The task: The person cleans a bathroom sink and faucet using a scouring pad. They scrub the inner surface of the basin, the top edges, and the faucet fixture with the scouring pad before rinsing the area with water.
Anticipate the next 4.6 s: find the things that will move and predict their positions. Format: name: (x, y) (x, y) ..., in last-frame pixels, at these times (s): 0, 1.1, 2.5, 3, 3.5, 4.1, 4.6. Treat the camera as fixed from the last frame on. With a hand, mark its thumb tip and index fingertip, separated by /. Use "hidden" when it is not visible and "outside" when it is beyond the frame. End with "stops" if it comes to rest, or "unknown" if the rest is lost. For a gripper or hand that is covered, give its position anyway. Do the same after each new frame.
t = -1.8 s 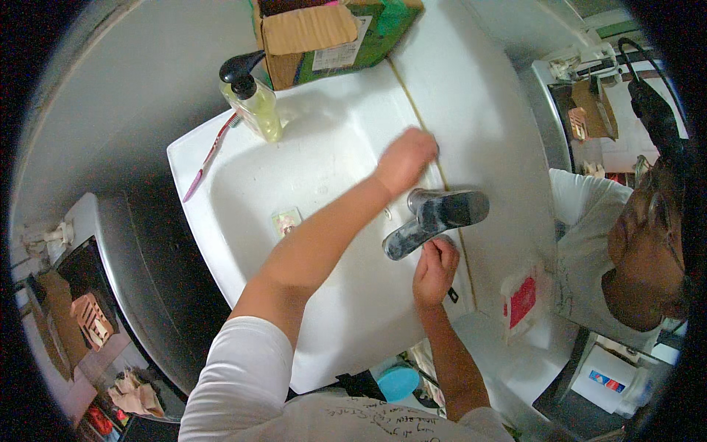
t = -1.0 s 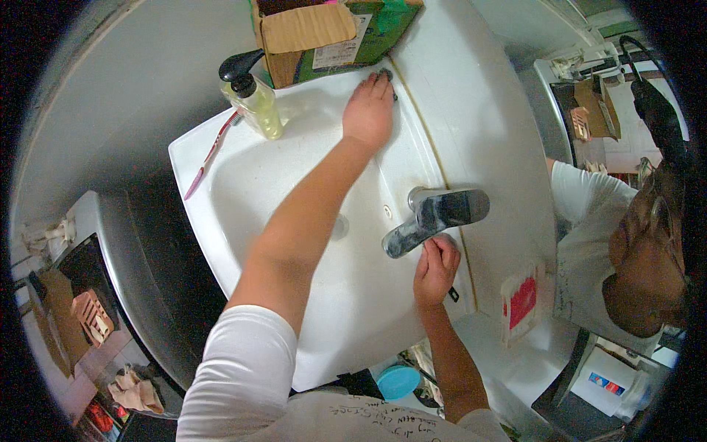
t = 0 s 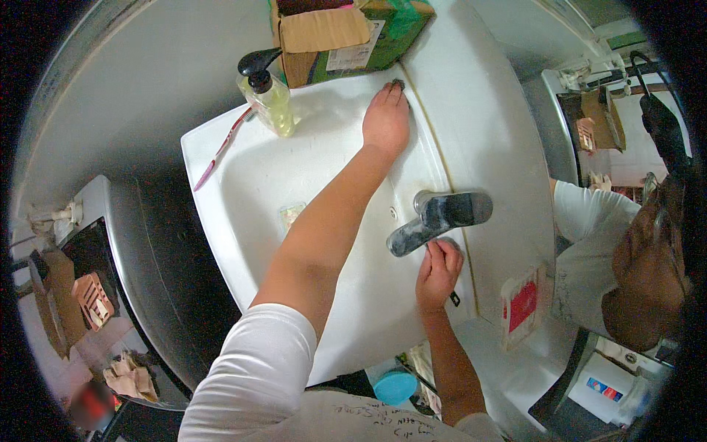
gray steel wool scouring pad: (398, 84) (409, 63) hidden (430, 270) (456, 200) (452, 199) (447, 203)
left hand: (400, 112)/(403, 95) (423, 108)/(419, 77) (407, 203)/(415, 189) (422, 266)/(428, 255) (405, 283)/(407, 278) (397, 292)/(401, 290) (408, 304)/(415, 300)
right hand: (429, 251)/(433, 241) (431, 255)/(436, 248) (437, 263)/(442, 249) (424, 280)/(443, 254) (448, 226)/(452, 207) (451, 220)/(456, 199) (454, 221)/(456, 194)

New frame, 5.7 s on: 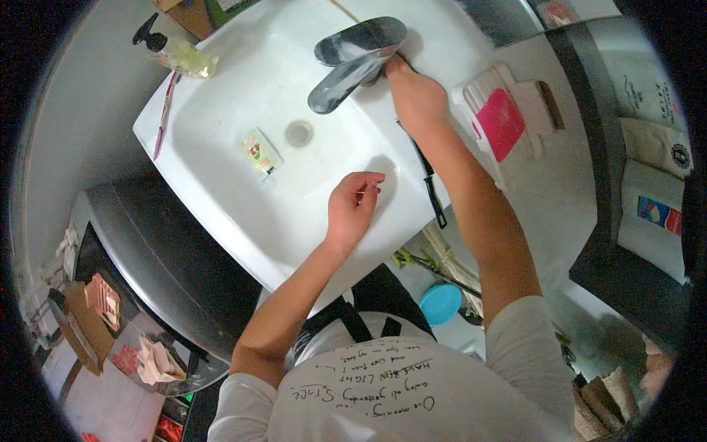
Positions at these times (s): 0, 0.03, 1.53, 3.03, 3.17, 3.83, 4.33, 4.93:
gray steel wool scouring pad: (386, 69) (389, 78) (377, 82) (320, 47) (334, 61) (353, 74) (364, 42) (315, 6)
left hand: (370, 184)/(377, 180) (369, 184)/(376, 181) (382, 182)/(389, 177) (321, 66)/(323, 52) (338, 82)/(339, 73) (356, 94)/(356, 92) (355, 61)/(357, 56) (316, 21)/(316, 20)
right hand: (405, 93)/(393, 62) (406, 97)/(394, 66) (389, 104)/(382, 84) (406, 128)/(401, 100) (409, 132)/(403, 101) (412, 137)/(406, 100) (412, 141)/(406, 104) (410, 144)/(407, 106)

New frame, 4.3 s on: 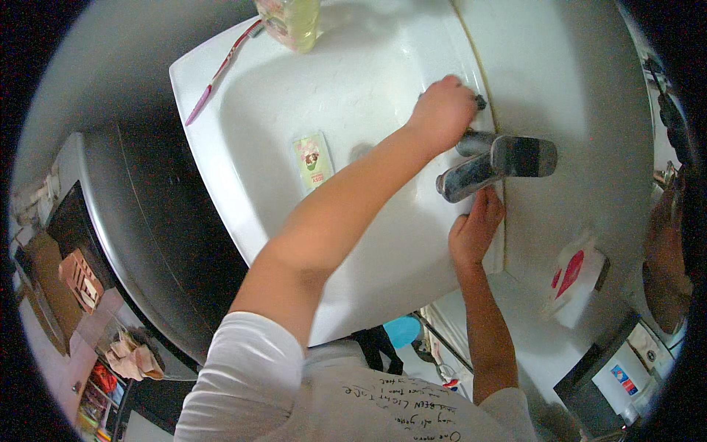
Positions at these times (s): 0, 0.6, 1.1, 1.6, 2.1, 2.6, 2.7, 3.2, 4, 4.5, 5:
gray steel wool scouring pad: (478, 102) (451, 34) (497, 107) (495, 105) (470, 38) (444, 15) (463, 50) (398, 9) (414, 37) (391, 125) (431, 159)
left hand: (461, 115)/(463, 110) (445, 50)/(443, 48) (488, 118)/(490, 110) (489, 113)/(487, 111) (465, 47)/(461, 43) (433, 36)/(443, 18) (448, 74)/(460, 55) (382, 28)/(393, 13) (388, 67)/(410, 39) (371, 144)/(384, 124) (437, 190)/(426, 155)
right hand: (468, 213)/(481, 180) (464, 216)/(482, 183) (463, 218)/(478, 185) (463, 217)/(476, 185) (458, 217)/(473, 184) (460, 216)/(471, 183) (462, 215)/(473, 181) (463, 215)/(474, 182) (467, 212)/(477, 180) (472, 205)/(479, 177) (448, 195)/(454, 171)

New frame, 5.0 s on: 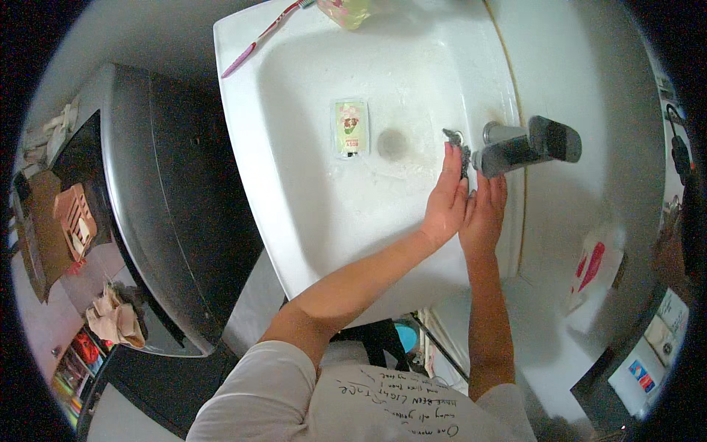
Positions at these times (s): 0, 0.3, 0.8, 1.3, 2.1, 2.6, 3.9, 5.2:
gray steel wool scouring pad: (460, 149) (462, 95) (464, 132) (451, 106) (418, 133) (416, 47) (306, 98) (307, 83)
left hand: (463, 181)/(455, 145) (459, 111)/(451, 79) (470, 172)/(469, 135) (452, 134)/(452, 101) (415, 121)/(423, 114) (344, 154)/(348, 141) (323, 170)/(315, 176) (306, 153)/(318, 112)
right hand: (473, 189)/(480, 166) (481, 199)/(489, 174) (470, 198)/(479, 178) (469, 197)/(470, 165) (413, 144)/(419, 120) (409, 69)/(415, 50) (306, 116)/(310, 106) (309, 106)/(309, 102)

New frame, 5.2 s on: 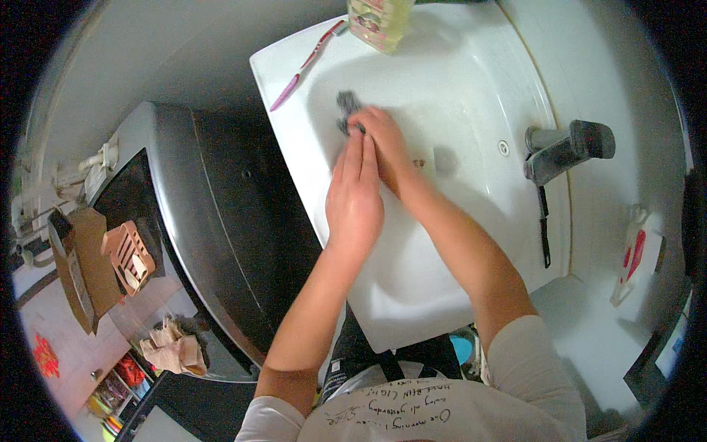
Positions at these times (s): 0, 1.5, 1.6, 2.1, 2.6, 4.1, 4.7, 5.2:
gray steel wool scouring pad: (349, 109) (453, 96) (451, 85) (464, 121) (469, 164) (506, 111) (501, 127) (517, 80)
left hand: (361, 179)/(367, 138) (419, 169)/(418, 142) (421, 168)/(421, 141) (412, 172)/(415, 149) (464, 171)/(456, 158) (514, 143)/(514, 130) (501, 146)/(499, 134) (519, 102)/(519, 94)
right hand: (354, 133)/(354, 128) (459, 126)/(457, 119) (456, 105)/(455, 98) (467, 145)/(466, 139) (473, 218)/(481, 188) (504, 263)/(498, 253) stops

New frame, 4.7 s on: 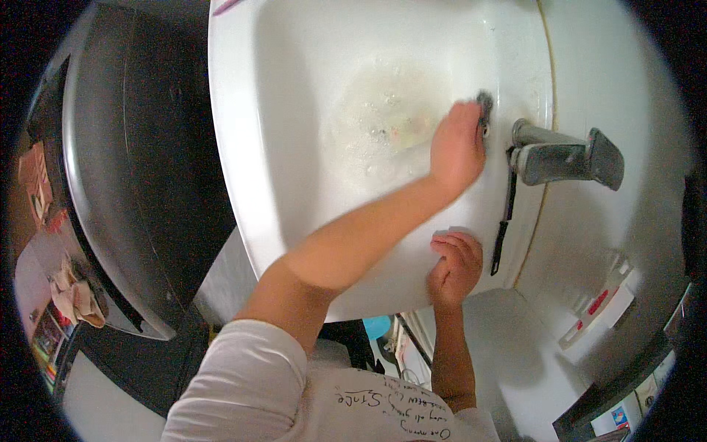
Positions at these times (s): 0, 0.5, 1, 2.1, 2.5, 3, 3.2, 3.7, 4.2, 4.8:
gray steel wool scouring pad: (484, 108) (522, 69) (537, 101) (433, 152) (434, 194) (350, 88) (357, 194) (322, 127) (434, 195) (443, 181)
small pale green sachet: (404, 128) (404, 128) (404, 128) (404, 128) (395, 218) (339, 130) (306, 123) (279, 118) (291, 119) (278, 115)
left hand: (477, 128)/(479, 115) (515, 91)/(519, 84) (517, 125)/(519, 118) (427, 182)/(429, 165) (376, 201)/(375, 191) (326, 133)/(322, 125) (306, 128)/(296, 131) (289, 130)/(278, 130) (297, 127)/(287, 124) (294, 133)/(289, 125)
right hand: (443, 250)/(437, 245) (439, 254)/(435, 246) (438, 250)/(434, 244) (433, 209)/(444, 177) (437, 213)/(439, 201) (339, 131)/(345, 107) (361, 221)/(363, 201) (321, 159)/(331, 158) (438, 216)/(438, 210) (446, 200)/(446, 194)

